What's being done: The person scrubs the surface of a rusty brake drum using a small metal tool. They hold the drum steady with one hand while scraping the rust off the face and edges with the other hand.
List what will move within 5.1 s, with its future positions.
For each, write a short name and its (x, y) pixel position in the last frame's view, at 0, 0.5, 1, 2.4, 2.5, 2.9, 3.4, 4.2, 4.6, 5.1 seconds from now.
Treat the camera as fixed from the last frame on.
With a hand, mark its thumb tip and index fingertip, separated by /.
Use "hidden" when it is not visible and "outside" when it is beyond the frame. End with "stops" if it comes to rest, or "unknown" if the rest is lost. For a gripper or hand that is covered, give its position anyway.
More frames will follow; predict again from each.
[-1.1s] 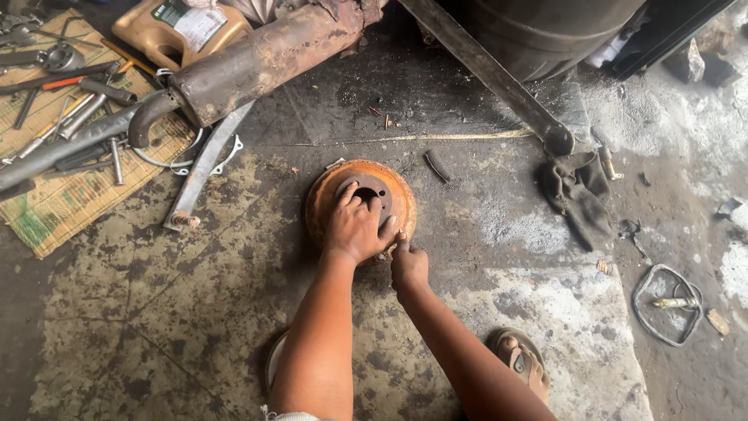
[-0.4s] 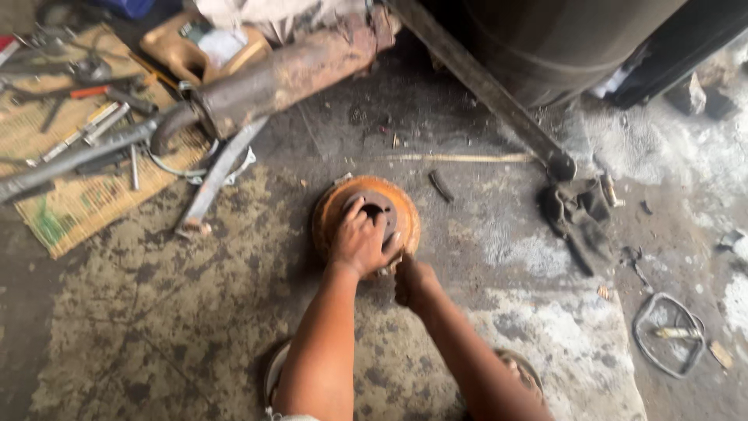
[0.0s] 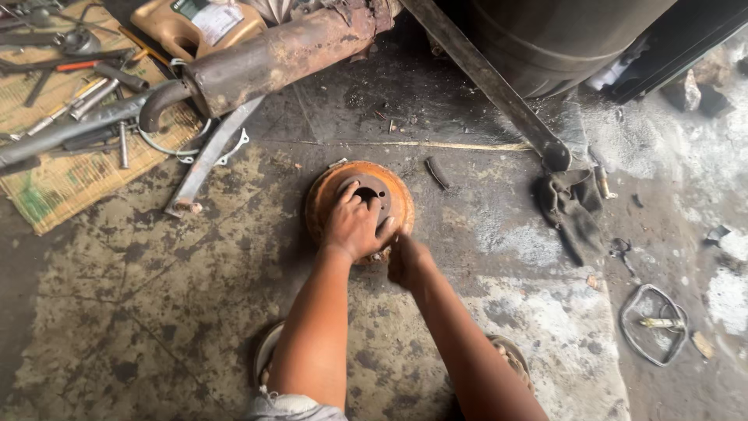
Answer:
small metal scraping tool: (392, 243) (387, 243) hidden (401, 228) (402, 223) (403, 224) (404, 224) (404, 229) stops
left hand: (391, 218)/(371, 207) (396, 211)/(376, 199) (398, 187)/(373, 193) (397, 197)/(370, 202) (399, 197)/(371, 202) (400, 197)/(373, 202) (399, 198)/(371, 203) (400, 198)/(370, 193) (403, 203)/(371, 201) (397, 204)/(370, 204)
right hand: (404, 225)/(405, 245) (401, 224)/(391, 241) (415, 209)/(398, 234) (412, 218)/(409, 207) (413, 216)/(408, 205) (407, 223)/(405, 208) (412, 212)/(411, 210) (411, 213)/(410, 212) (413, 213)/(412, 211) (410, 219)/(410, 220)

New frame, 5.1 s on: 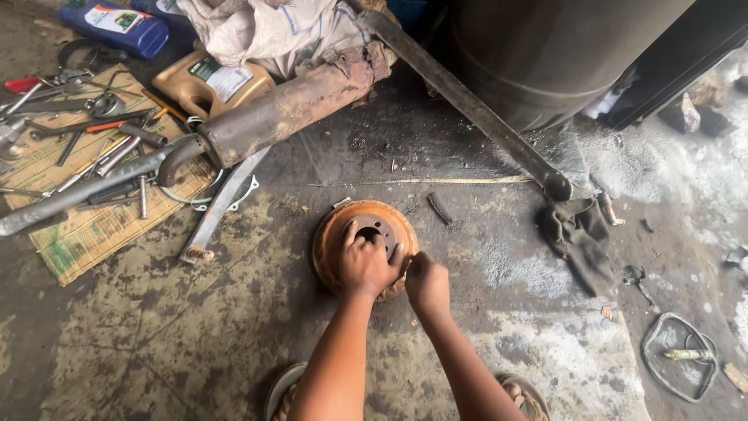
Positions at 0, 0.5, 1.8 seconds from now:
small metal scraping tool: (407, 267) (400, 271) (399, 281)
left hand: (402, 240)/(376, 241) (390, 233)/(378, 231) (386, 242)/(377, 247)
right hand: (416, 254)/(416, 255) (410, 262)/(410, 262) (408, 271)/(407, 266)

